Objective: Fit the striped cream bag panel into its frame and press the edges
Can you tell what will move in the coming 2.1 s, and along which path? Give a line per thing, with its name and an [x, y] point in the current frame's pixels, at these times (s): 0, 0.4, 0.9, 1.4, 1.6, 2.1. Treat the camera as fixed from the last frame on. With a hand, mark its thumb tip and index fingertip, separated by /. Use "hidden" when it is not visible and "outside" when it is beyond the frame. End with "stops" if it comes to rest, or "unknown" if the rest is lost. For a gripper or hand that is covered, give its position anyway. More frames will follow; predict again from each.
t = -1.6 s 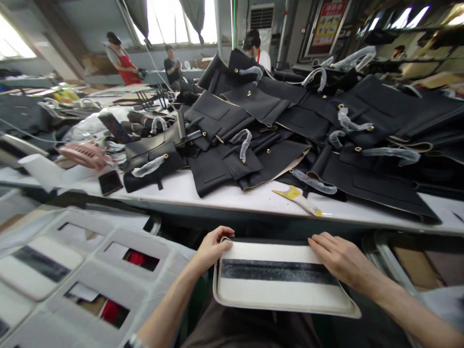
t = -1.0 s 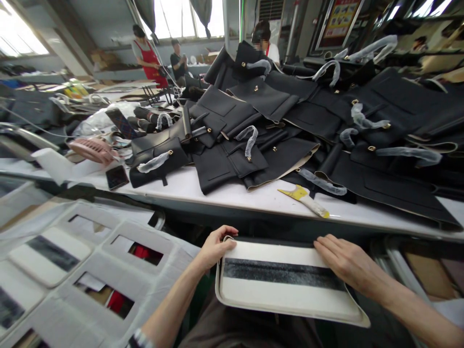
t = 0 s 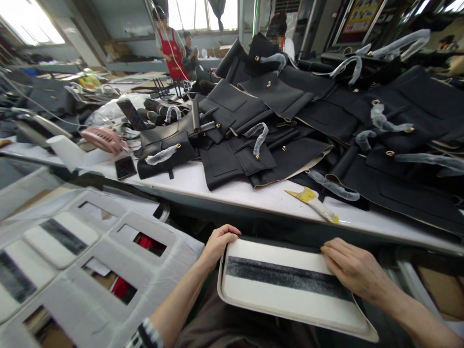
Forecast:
black bag with striped cream panel: [290, 283] [282, 281] [278, 282] stops
left hand: [235, 240]/[239, 237] [232, 241]/[234, 234] [230, 239]/[230, 232] [230, 240]/[230, 235] stops
right hand: [330, 255]/[323, 256] [263, 242]/[264, 248] [235, 236]/[236, 241] stops

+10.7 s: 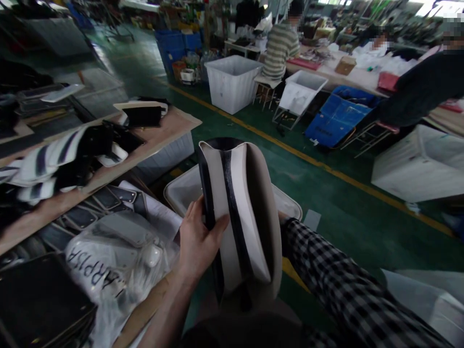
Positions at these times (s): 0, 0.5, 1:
black bag with striped cream panel: [238, 220] [245, 227] [317, 204]
left hand: [224, 215]/[214, 198] [233, 211]/[230, 196] [298, 200]/[284, 190]

